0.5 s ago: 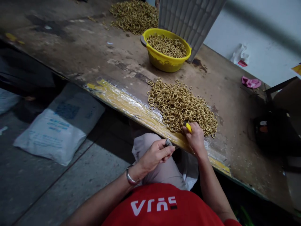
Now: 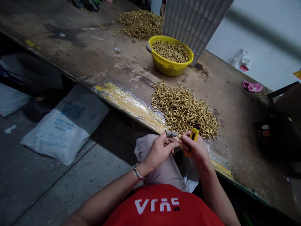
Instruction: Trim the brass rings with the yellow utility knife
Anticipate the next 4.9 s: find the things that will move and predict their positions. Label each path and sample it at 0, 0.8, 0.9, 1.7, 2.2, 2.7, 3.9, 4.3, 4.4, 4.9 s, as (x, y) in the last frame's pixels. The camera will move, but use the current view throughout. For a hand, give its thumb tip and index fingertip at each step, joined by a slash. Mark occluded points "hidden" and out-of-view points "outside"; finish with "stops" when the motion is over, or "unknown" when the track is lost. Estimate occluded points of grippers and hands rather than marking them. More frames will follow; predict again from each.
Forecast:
yellow utility knife: (193, 136) (181, 150) (181, 150) (196, 131) (191, 142) (183, 149) (187, 145) (190, 151) (186, 152) (183, 141)
brass ring: hidden hidden hidden hidden hidden hidden (177, 143) (179, 148) stops
left hand: (178, 143)/(176, 140) (178, 149)/(176, 150) (178, 149)/(175, 151) (173, 140)/(172, 143) (181, 143)/(179, 143) (180, 146)/(178, 148) (177, 141)/(174, 144) (181, 150)/(178, 152) (183, 151)/(179, 152) (178, 154)/(176, 157)
right hand: (183, 135)/(184, 138) (186, 153)/(180, 151) (185, 152)/(180, 151) (194, 132)/(191, 130) (182, 142)/(182, 137) (188, 152)/(181, 148) (183, 144)/(178, 146) (185, 149)/(179, 148) (187, 152)/(180, 149) (193, 144)/(188, 143)

